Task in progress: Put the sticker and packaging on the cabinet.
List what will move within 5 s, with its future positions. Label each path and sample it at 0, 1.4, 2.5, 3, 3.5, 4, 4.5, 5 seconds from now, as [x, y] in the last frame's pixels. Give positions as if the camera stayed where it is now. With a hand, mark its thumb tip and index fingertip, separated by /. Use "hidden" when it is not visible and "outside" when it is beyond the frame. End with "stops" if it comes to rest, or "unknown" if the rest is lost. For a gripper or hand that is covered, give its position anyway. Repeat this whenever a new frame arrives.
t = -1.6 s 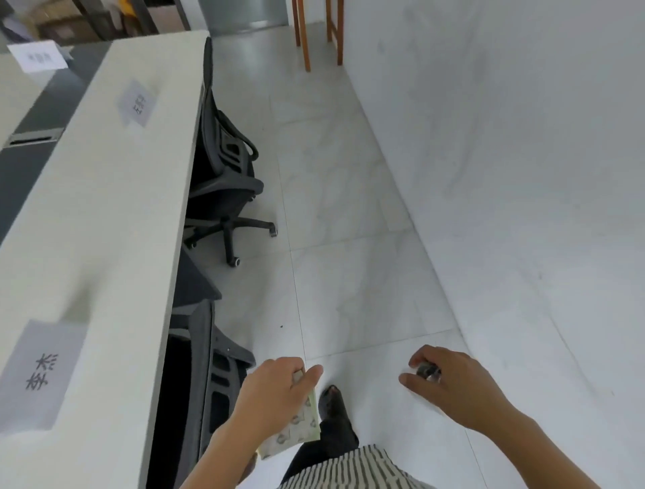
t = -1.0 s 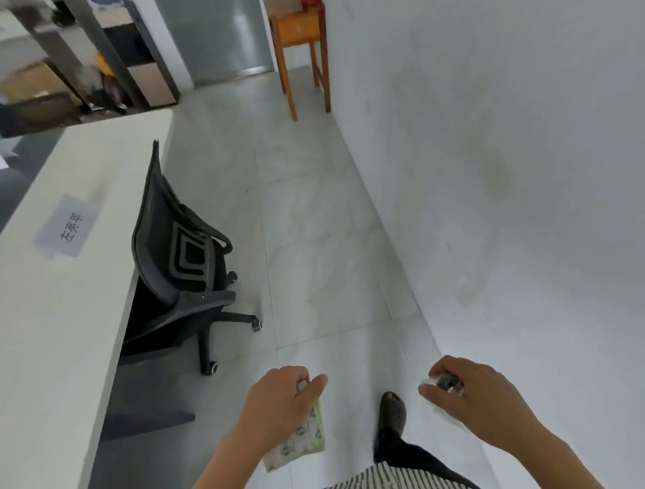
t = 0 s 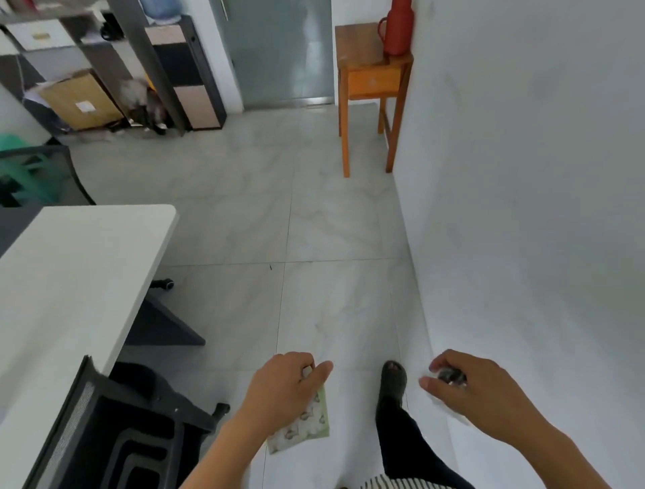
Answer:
patterned sticker sheets: [301, 422] [210, 93] [99, 55] [65, 38] [24, 28] [17, 18] [12, 9] [44, 4]
clear plastic bag of dark items: [450, 378] [268, 71] [138, 39] [90, 21] [57, 14] [46, 4] [45, 4] [57, 1]
left hand: [328, 357]/[301, 383] [214, 79]/[205, 82] [99, 47]/[92, 49] [62, 33]/[57, 33] [25, 22]/[19, 23] [19, 11]/[15, 14] [14, 3]/[7, 4] outside
right hand: [418, 382]/[428, 377] [257, 73]/[263, 74] [129, 40]/[135, 42] [80, 20]/[86, 25] [48, 12]/[54, 16] [36, 2]/[40, 5] [36, 1]/[42, 5] outside/[57, 1]

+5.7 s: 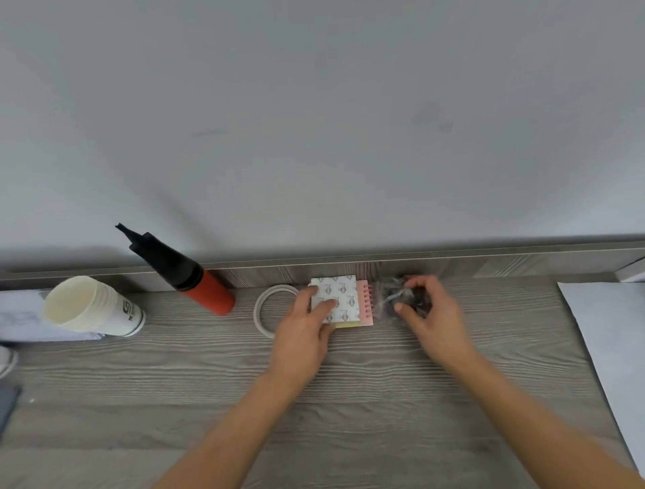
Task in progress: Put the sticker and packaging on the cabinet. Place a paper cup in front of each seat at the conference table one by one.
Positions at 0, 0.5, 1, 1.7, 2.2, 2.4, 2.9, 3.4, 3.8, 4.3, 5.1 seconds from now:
stack of white paper cups: [95, 308] [95, 308] [95, 308] [96, 304] [117, 287] [128, 313] outside hidden hidden hidden hidden
left hand: [330, 333]/[331, 308] [333, 322]/[335, 291] [223, 388]/[219, 371] [120, 334]/[91, 330] [143, 300]/[112, 295] [154, 335]/[122, 312] outside outside unknown
right hand: [395, 307]/[403, 288] [393, 309]/[402, 282] [344, 363]/[342, 341] [205, 418]/[220, 386] [198, 415]/[212, 372] [200, 416]/[217, 379] outside outside unknown

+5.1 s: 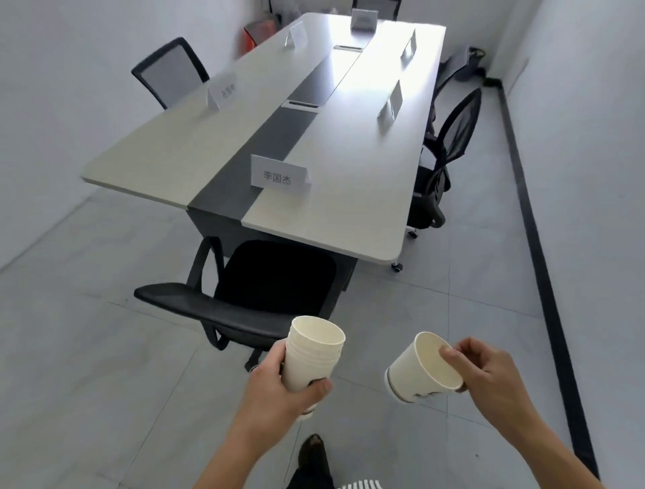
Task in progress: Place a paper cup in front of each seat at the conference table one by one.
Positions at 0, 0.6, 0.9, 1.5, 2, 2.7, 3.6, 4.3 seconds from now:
stack of white paper cups: [311, 355] [379, 195] [352, 172] [293, 162] [293, 156] [385, 155] [534, 132] [565, 70]
white paper cup: [421, 369] [444, 224] [396, 175] [298, 151] stops
left hand: [331, 389]/[314, 354] [394, 209]/[378, 198] [368, 183]/[350, 175] [308, 167]/[292, 164] [306, 160]/[290, 157] [392, 164]/[383, 153] [537, 139]/[531, 133] [572, 75]/[560, 71]
right hand: [442, 350]/[447, 366] [456, 208]/[463, 216] [402, 158]/[412, 162] [306, 138]/[307, 139] [303, 139]/[306, 142] [409, 165]/[409, 168] [564, 148]/[563, 151] [590, 81]/[587, 84]

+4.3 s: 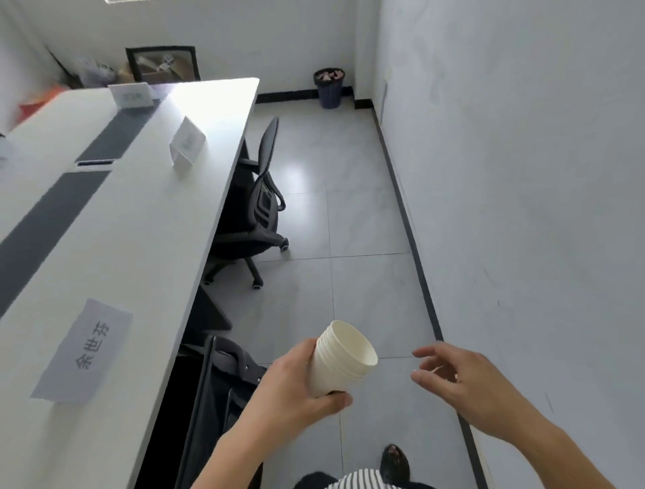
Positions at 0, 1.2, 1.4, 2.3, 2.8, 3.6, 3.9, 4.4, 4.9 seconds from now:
stack of white paper cups: [342, 358] [201, 146] [182, 153] [49, 286] [73, 321] [63, 249] [116, 201] [258, 140] [298, 84]
white paper cup: hidden hidden hidden outside [16, 332] stops
left hand: [352, 400]/[336, 348] [216, 152]/[194, 144] [200, 154]/[171, 152] [72, 268]/[44, 293] [92, 304]/[69, 329] [83, 241]/[61, 253] [133, 200]/[115, 203] [268, 146]/[259, 139] [303, 88]/[298, 85]
right hand: [409, 376]/[409, 359] [206, 141]/[209, 141] [185, 148]/[188, 147] outside [8, 316]/[10, 319] [93, 227]/[96, 227] [159, 197]/[161, 200] [285, 146]/[286, 148] [317, 93]/[319, 97]

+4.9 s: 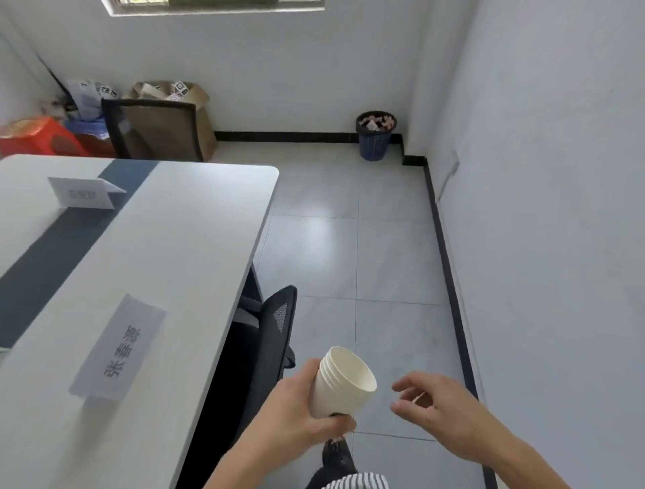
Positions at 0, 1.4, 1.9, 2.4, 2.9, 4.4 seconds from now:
stack of white paper cups: [342, 382] [269, 129] [228, 131] [199, 180] [146, 254] [195, 170]
white paper cup: hidden hidden hidden [160, 97] [49, 224] [76, 185]
left hand: [354, 424]/[341, 376] [284, 133]/[264, 127] [246, 129]/[215, 130] [215, 170]/[189, 184] [162, 238]/[138, 261] [212, 164]/[190, 172]
right hand: [388, 402]/[389, 392] [276, 122]/[274, 123] [227, 133]/[229, 131] [168, 162]/[171, 161] [64, 250]/[65, 253] [220, 159]/[221, 162]

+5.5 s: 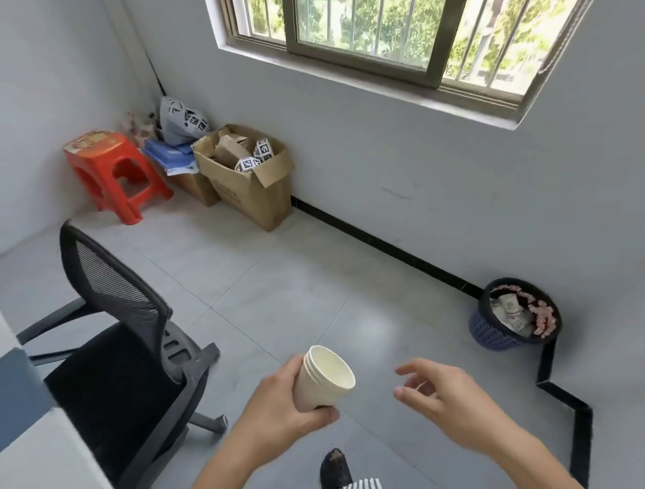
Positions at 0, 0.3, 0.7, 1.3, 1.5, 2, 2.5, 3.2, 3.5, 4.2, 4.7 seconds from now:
stack of white paper cups: [322, 378] [301, 279] [257, 181] [132, 137] [107, 135] [39, 123] outside outside outside outside outside
left hand: [338, 415]/[325, 370] [315, 300]/[303, 277] [274, 188]/[257, 181] [149, 139]/[129, 135] [123, 135]/[104, 133] [58, 119]/[34, 125] outside outside outside outside outside
right hand: [392, 391]/[392, 378] [355, 289]/[353, 282] [300, 171]/[300, 171] [165, 123]/[165, 126] [144, 121]/[143, 123] [52, 106]/[51, 110] outside outside outside outside outside

